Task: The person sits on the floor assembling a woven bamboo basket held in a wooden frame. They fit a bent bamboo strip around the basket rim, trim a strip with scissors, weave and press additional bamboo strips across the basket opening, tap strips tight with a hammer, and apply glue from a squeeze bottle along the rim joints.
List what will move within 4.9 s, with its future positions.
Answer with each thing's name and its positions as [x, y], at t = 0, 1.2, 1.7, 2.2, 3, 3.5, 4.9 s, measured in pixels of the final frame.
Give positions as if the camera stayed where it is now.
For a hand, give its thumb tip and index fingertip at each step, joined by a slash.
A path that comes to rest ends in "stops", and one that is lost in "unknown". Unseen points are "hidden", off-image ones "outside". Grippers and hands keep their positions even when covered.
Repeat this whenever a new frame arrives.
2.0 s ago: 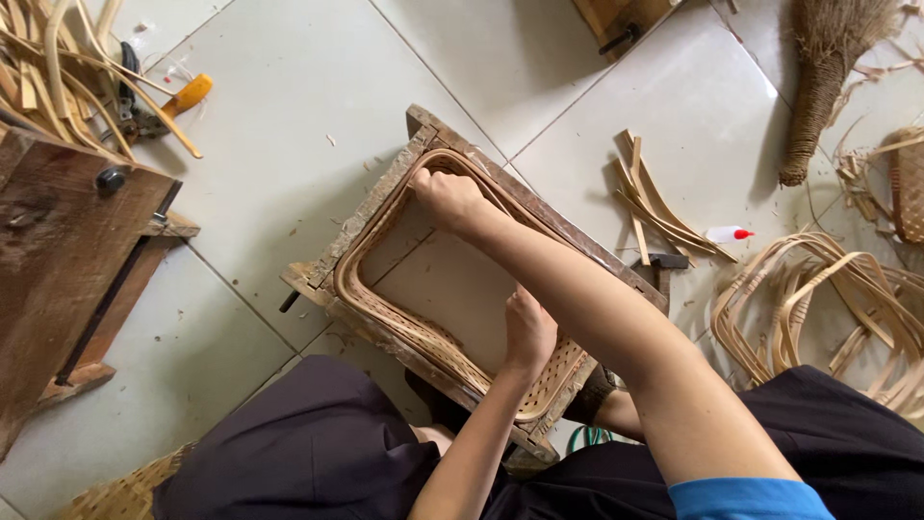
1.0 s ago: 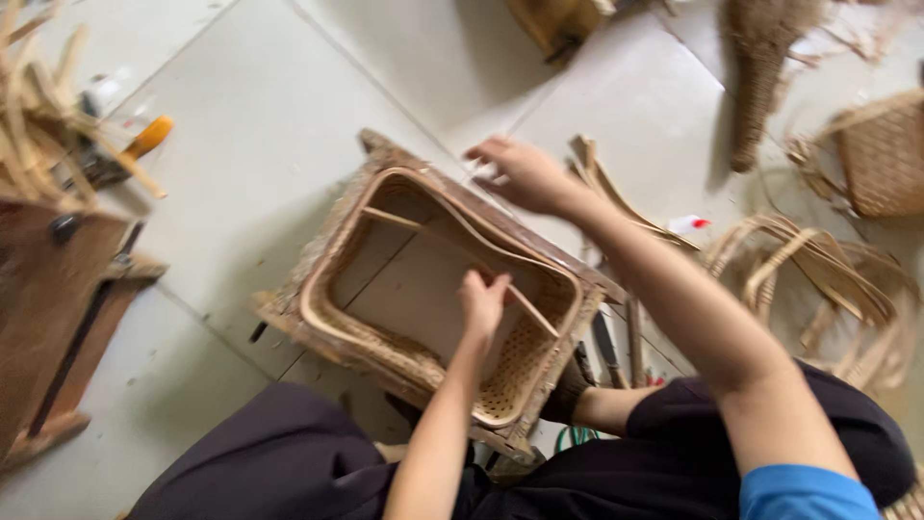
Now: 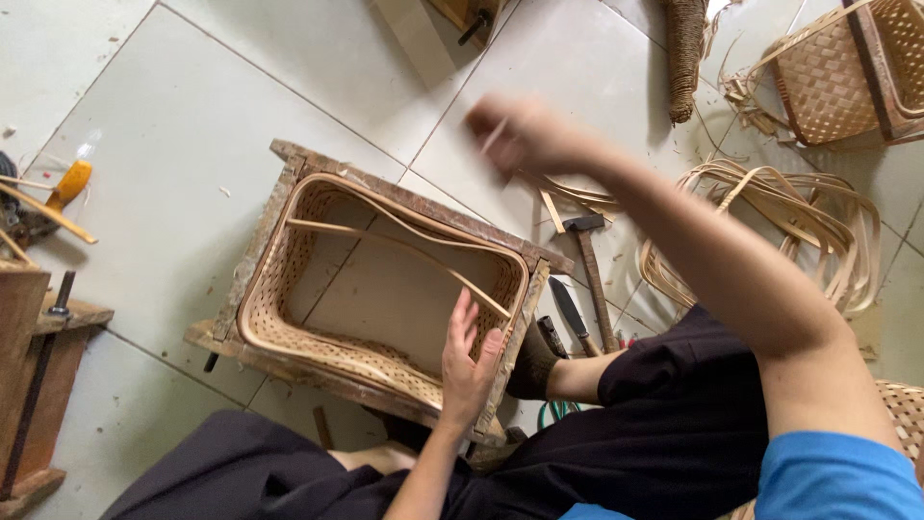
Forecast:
woven bamboo basket in wooden frame: [383, 296] [383, 296] [383, 296] [383, 296] [367, 215] [399, 223] [399, 223]
long bamboo strip: [495, 137] [362, 290] [362, 291] [394, 278] [401, 227] stops
left hand: [494, 333]/[460, 293] [472, 335]/[472, 326] [459, 318]/[462, 314] [469, 291]/[468, 291] outside [334, 323]/[311, 290] [440, 359]/[436, 311]
right hand: [489, 159]/[480, 134] [305, 261]/[304, 249] [304, 265]/[305, 260] [333, 278]/[312, 239] [454, 315]/[438, 291] [535, 202]/[547, 181] [583, 264]/[597, 259]

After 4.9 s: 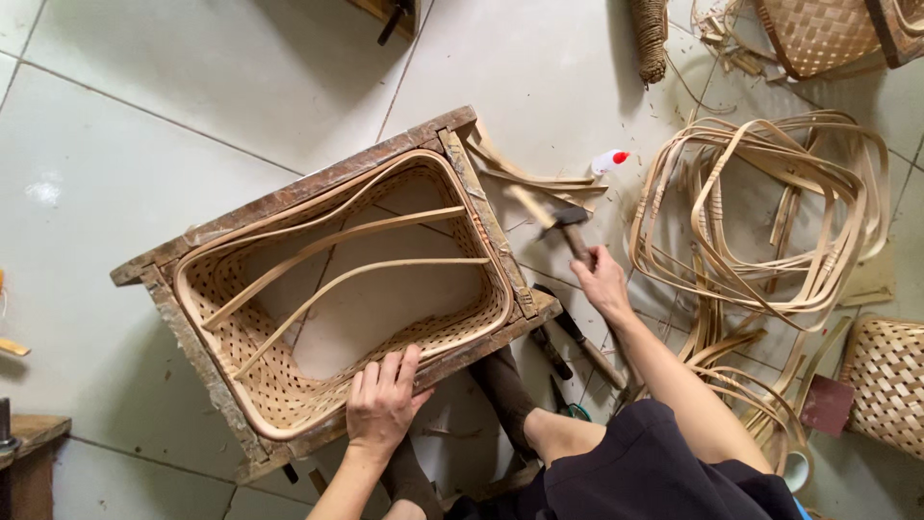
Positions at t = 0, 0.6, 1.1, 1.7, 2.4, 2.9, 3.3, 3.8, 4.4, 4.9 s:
hammer with wooden handle: [582, 253] [544, 362] [551, 313] [575, 299] [427, 285] stops
short bamboo strip: [541, 181] [541, 181] [541, 181] [541, 181] [538, 169] [468, 227] [415, 262] [428, 263] [425, 256] [419, 257]
left hand: [426, 391]/[411, 344] [428, 385]/[413, 343] [428, 385]/[413, 342] [433, 379]/[415, 344] [435, 381]/[418, 346] [446, 375]/[418, 351] [441, 374]/[420, 353] [428, 314]/[394, 300] [351, 192]/[344, 182] [347, 187]/[341, 183]
right hand: [565, 255]/[580, 245] [552, 366]/[548, 336] [562, 331]/[575, 319] [572, 295]/[589, 277] [474, 142]/[458, 113] [449, 107]/[435, 114] [381, 159]/[382, 170] [378, 168]/[387, 187] [375, 177]/[392, 187] [379, 172]/[388, 176]

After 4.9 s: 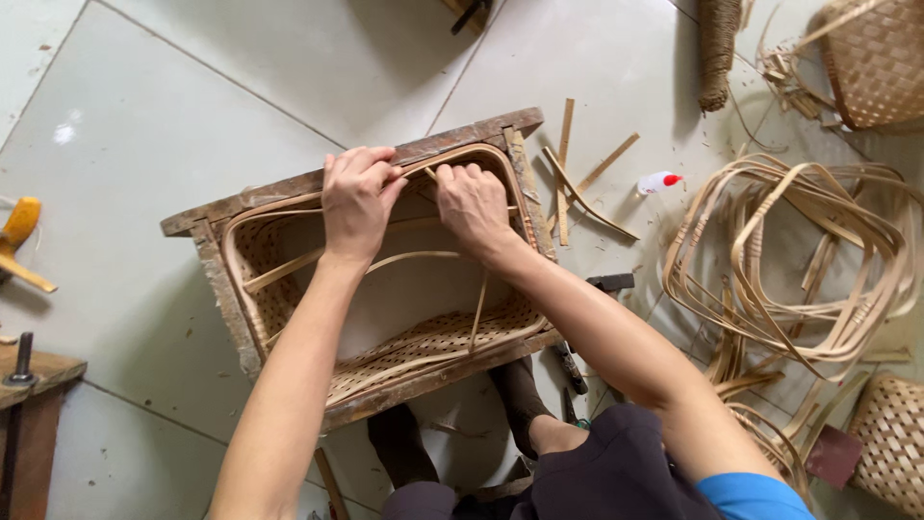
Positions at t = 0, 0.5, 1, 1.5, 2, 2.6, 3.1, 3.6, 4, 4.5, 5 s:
short bamboo strip: [485, 263] [467, 243] stops
short bamboo strip: [562, 172] [562, 168] [586, 155] [457, 261] [437, 274] [442, 267] [435, 266] [424, 250] stops
left hand: [400, 178]/[395, 173] [431, 398]/[403, 362] [431, 394]/[416, 357] [430, 389]/[416, 362] [430, 393]/[417, 365] [375, 199]/[369, 177] [373, 181]/[370, 172] [392, 407]/[373, 367] [395, 394]/[374, 361] [389, 184]/[341, 155] [389, 191]/[342, 162]
right hand: [436, 168]/[444, 173] [537, 137]/[553, 122] [550, 103]/[565, 115] [434, 144]/[409, 179] [412, 165]/[398, 199] [390, 191]/[402, 195] [385, 203]/[404, 200] [412, 382]/[389, 358] [416, 391]/[399, 360] [418, 313]/[401, 298] [565, 151]/[563, 144]

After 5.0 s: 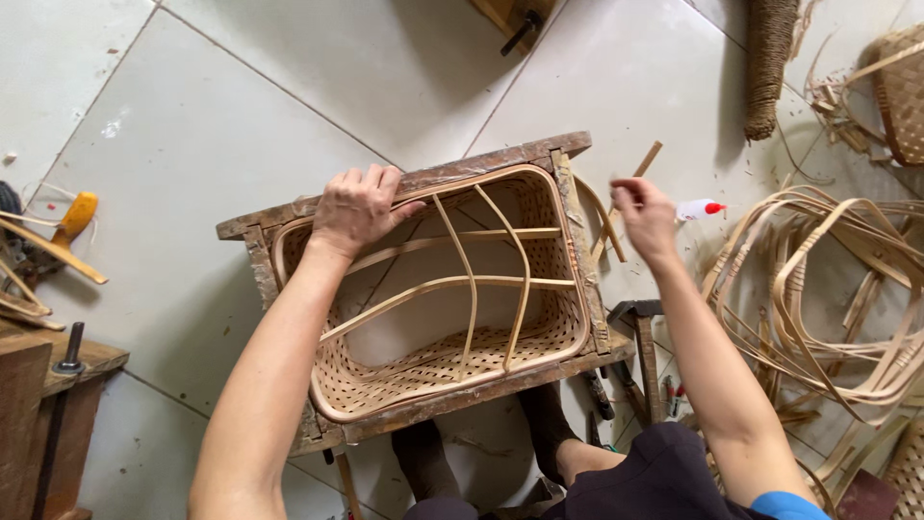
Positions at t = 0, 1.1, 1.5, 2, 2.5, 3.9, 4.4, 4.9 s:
short bamboo strip: [602, 211] [469, 280] [433, 301] [443, 293] [442, 293] [413, 322] stops
short bamboo strip: [630, 188] [630, 188] [630, 188] [630, 188] [630, 188] [630, 188] [630, 188] [644, 206]
left hand: [431, 207]/[387, 177] [427, 413]/[411, 382] [423, 418]/[410, 388] [378, 209]/[374, 186] [377, 207]/[375, 190] [358, 205]/[354, 204] [351, 216]/[346, 208] [351, 231]/[339, 225]
right hand: [609, 176]/[606, 169] [477, 150]/[458, 127] [419, 198]/[417, 207] [412, 210]/[420, 211] [407, 219]/[414, 211] [371, 201]/[358, 162] [373, 210]/[356, 168] [577, 198]/[570, 184]

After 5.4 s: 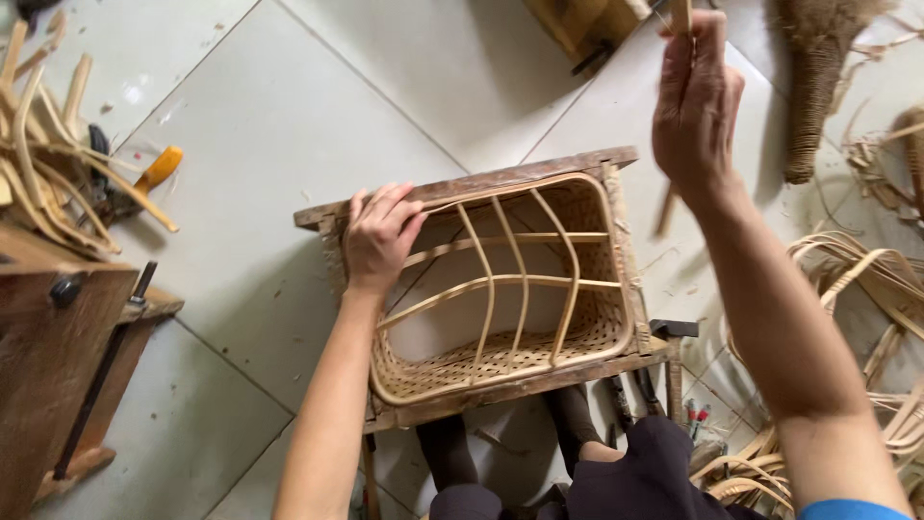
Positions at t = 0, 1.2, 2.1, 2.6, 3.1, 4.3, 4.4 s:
short bamboo strip: [677, 101] [478, 297] [473, 298] [471, 298] [459, 301] [457, 296] [449, 273]
right hand: [674, 48]/[662, 44] [452, 247]/[457, 242] [453, 248]/[455, 241] [445, 243]/[445, 234] [434, 248]/[431, 242] [436, 229]/[439, 224] [426, 229]/[434, 217]

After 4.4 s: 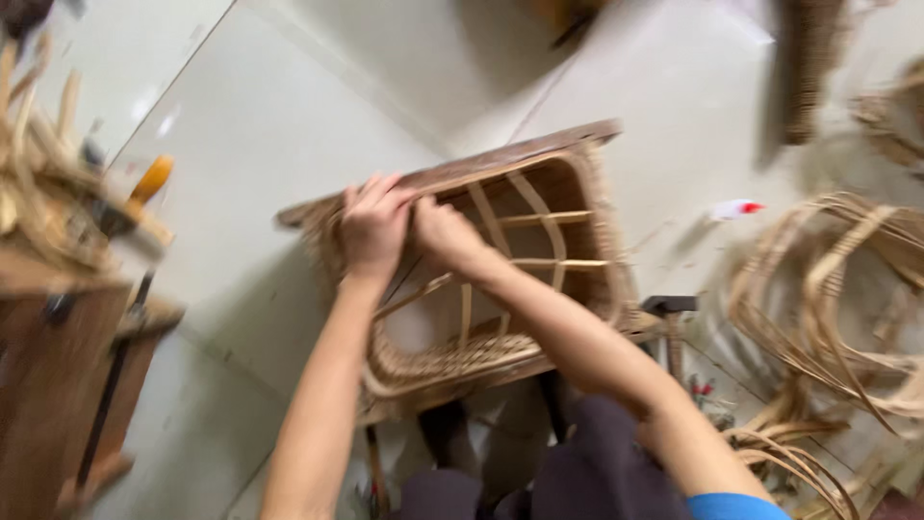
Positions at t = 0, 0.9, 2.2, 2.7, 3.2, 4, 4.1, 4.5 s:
hammer with wooden handle: [674, 344] [717, 318] [383, 248] [409, 196] [462, 182] [624, 175] [625, 183] [620, 190]
left hand: [408, 197]/[408, 190] [327, 244]/[243, 218] [374, 337]/[338, 289] [375, 338]/[336, 294] [368, 184]/[396, 177] [369, 207]/[384, 199] [370, 212]/[382, 202] [366, 215]/[378, 200]
right hand: [410, 218]/[419, 205] [681, 296]/[685, 286] [430, 259]/[396, 238] [446, 212]/[422, 171] [498, 209]/[482, 166] [628, 209]/[638, 164] [630, 214]/[639, 171] [624, 225]/[629, 183]

